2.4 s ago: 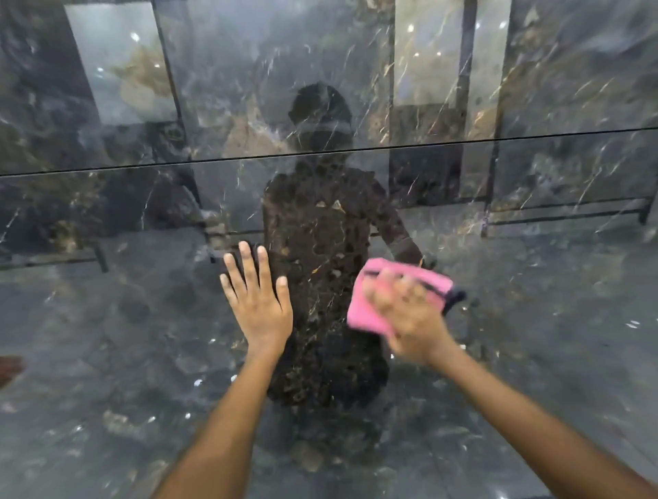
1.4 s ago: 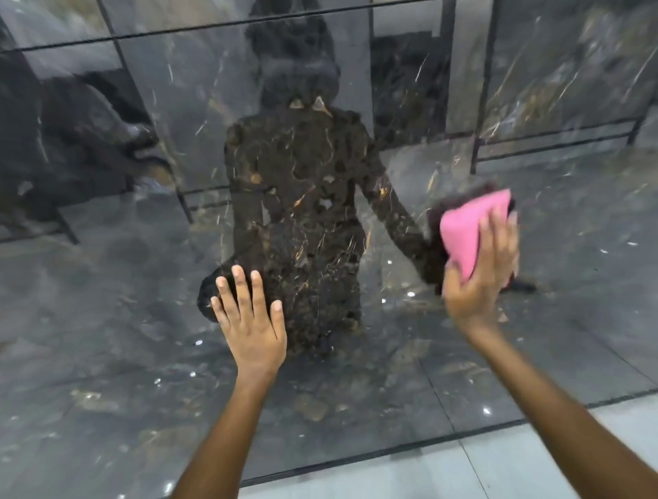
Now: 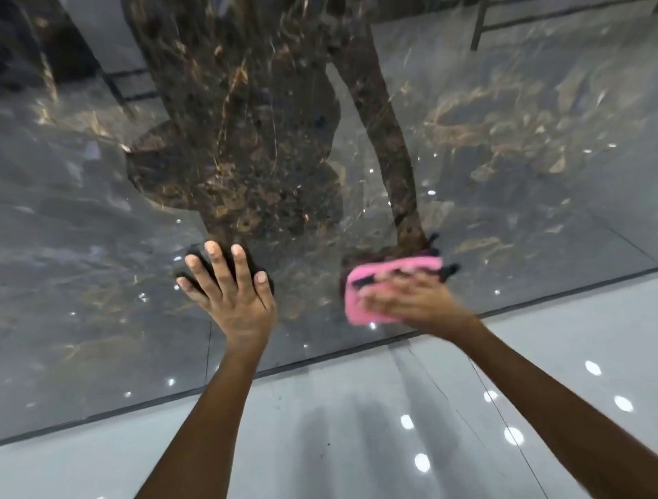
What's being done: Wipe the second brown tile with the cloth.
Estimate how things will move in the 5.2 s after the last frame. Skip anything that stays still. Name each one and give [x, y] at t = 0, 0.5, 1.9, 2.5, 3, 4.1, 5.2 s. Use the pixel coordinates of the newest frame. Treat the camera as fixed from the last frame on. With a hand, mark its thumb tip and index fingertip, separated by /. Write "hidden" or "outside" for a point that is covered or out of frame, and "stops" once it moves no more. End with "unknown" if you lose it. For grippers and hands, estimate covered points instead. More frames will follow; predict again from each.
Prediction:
pink cloth with black trim: [392, 290] [483, 273] [433, 146] outside outside hidden outside
left hand: [256, 269]/[226, 241] [308, 205]/[293, 154] outside outside unknown
right hand: [401, 288]/[380, 276] [477, 268]/[515, 259] [398, 188]/[397, 108] outside unknown

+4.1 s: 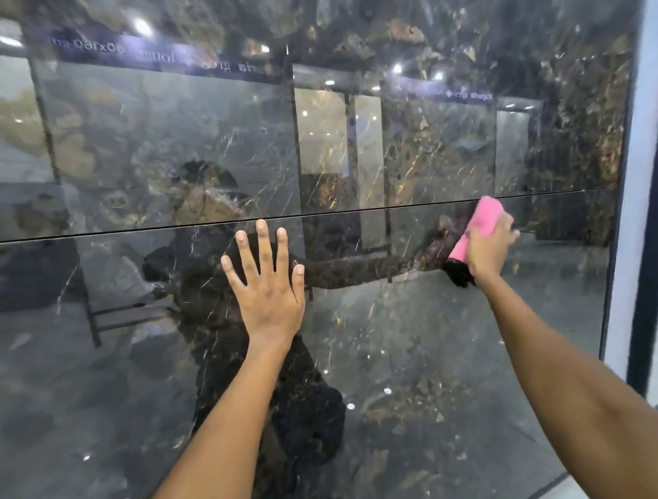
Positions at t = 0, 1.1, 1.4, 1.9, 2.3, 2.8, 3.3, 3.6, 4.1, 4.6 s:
pink cloth with black trim: [478, 230] [527, 251] [482, 329] [481, 334] [452, 459] [481, 456] outside [455, 445] [517, 431] outside
left hand: [294, 263]/[275, 227] [379, 272]/[373, 245] [379, 272]/[373, 244] [395, 323]/[385, 297] [400, 342]/[381, 319] [408, 401]/[396, 378] [411, 454]/[400, 428] [410, 456]/[397, 430] [411, 458]/[401, 437] [411, 459]/[403, 437]
right hand: [470, 228]/[496, 212] [503, 272]/[523, 240] [483, 343]/[464, 322] [477, 332]/[472, 301] [457, 458]/[438, 467] [482, 466]/[459, 443] outside [447, 453]/[433, 439] [507, 438]/[526, 427] outside

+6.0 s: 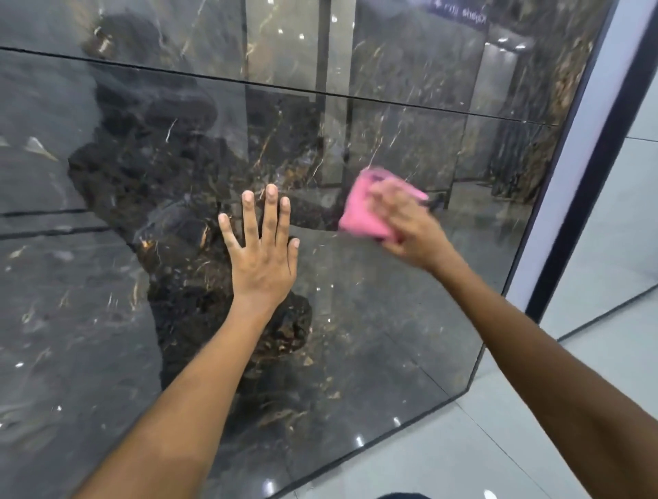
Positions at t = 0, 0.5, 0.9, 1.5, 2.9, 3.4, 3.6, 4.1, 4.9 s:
pink cloth with black trim: [378, 205] [403, 158] [422, 169] [428, 233] [375, 328] [422, 326] [419, 332] [397, 364] [367, 375]
left hand: [293, 235]/[276, 196] [355, 196]/[344, 160] [360, 198]/[351, 162] [355, 197]/[347, 162] [357, 281]/[351, 253] [352, 329]/[346, 305] [352, 331]/[347, 307] [350, 339]/[348, 314] [343, 359]/[343, 336]
right hand: [381, 227]/[367, 194] [416, 163]/[434, 119] [416, 194]/[421, 158] [428, 227]/[417, 203] [380, 341]/[362, 331] [407, 344]/[411, 312] [409, 345]/[403, 329] [400, 360]/[380, 362] [364, 395]/[349, 389]

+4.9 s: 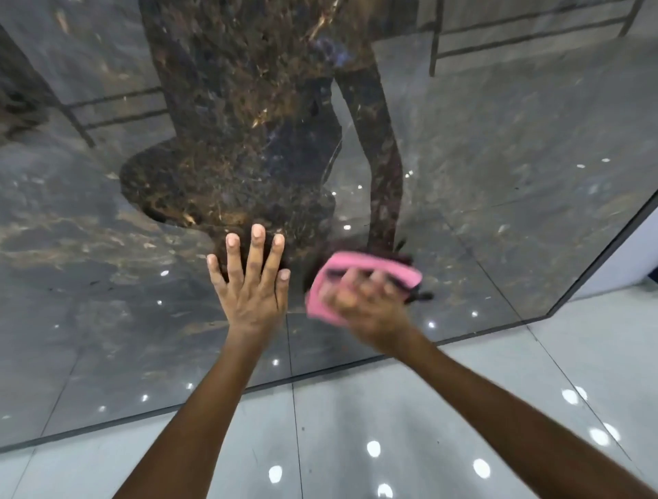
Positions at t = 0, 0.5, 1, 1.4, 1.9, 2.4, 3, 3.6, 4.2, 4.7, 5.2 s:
pink cloth with black trim: [361, 287] [482, 270] [485, 323] [482, 297] outside outside outside outside outside outside outside
left hand: [287, 269]/[272, 233] [316, 287]/[284, 265] [316, 291]/[285, 271] [314, 287]/[283, 264] outside outside unknown
right hand: [355, 312]/[327, 304] [457, 269]/[507, 258] [457, 315]/[469, 317] [484, 292]/[511, 290] outside outside unknown

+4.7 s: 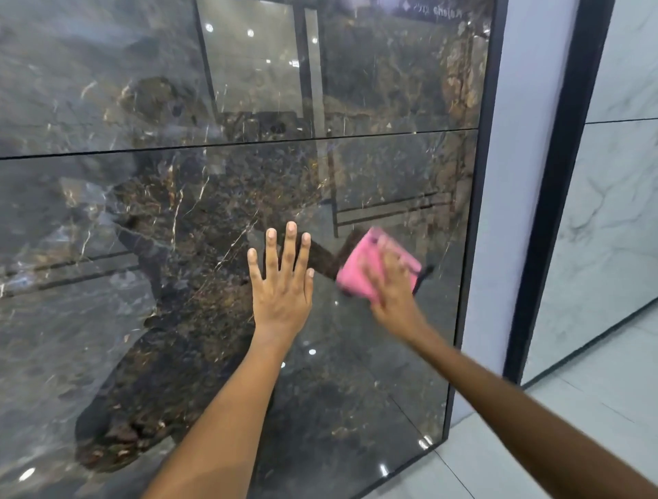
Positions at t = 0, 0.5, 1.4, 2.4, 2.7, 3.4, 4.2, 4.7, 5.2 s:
pink cloth with black trim: [377, 266] [373, 229] [457, 224] [400, 281] [346, 387] [387, 347] [446, 353] [402, 352] [343, 421]
left hand: [306, 266]/[297, 231] [310, 270]/[298, 235] [310, 271]/[298, 237] [301, 355]/[297, 326] [300, 355]/[298, 326] [310, 368]/[305, 342] [309, 367]/[303, 344] [309, 367]/[303, 345] [311, 374]/[304, 345]
right hand: [373, 286]/[365, 245] [369, 279]/[350, 244] [449, 243]/[464, 200] [392, 296]/[406, 262] [354, 399]/[327, 391] [384, 357]/[364, 348] [435, 355]/[455, 342] [388, 376]/[411, 348] [336, 444]/[330, 410]

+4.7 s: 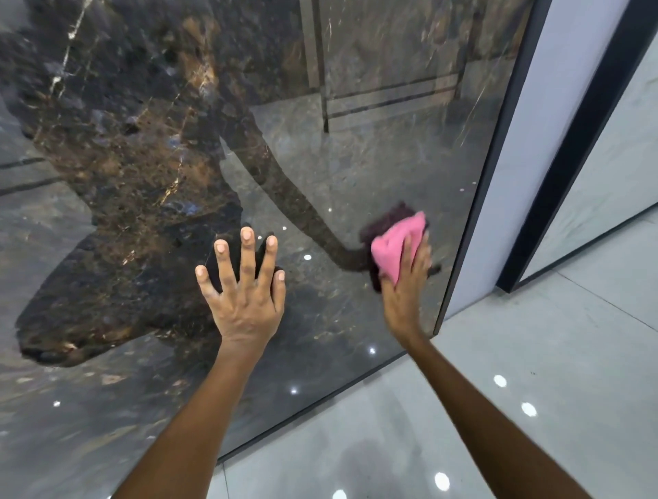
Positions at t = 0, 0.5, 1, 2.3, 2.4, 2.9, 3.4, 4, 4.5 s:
pink cloth with black trim: [400, 248] [325, 325] [437, 276] [375, 288] [346, 312] [379, 332] [435, 302] [413, 344] [412, 328]
left hand: [277, 268]/[263, 239] [279, 277]/[265, 239] [304, 273]/[300, 242] [294, 348]/[293, 322] [294, 343]/[290, 318] [297, 342]/[288, 322] stops
right hand: [380, 276]/[412, 243] [318, 348]/[310, 315] [423, 274]/[443, 273] [362, 297]/[397, 268] [335, 338]/[357, 305] [366, 332]/[400, 314] [426, 306]/[451, 298] [397, 345]/[411, 337] [398, 334]/[417, 309]

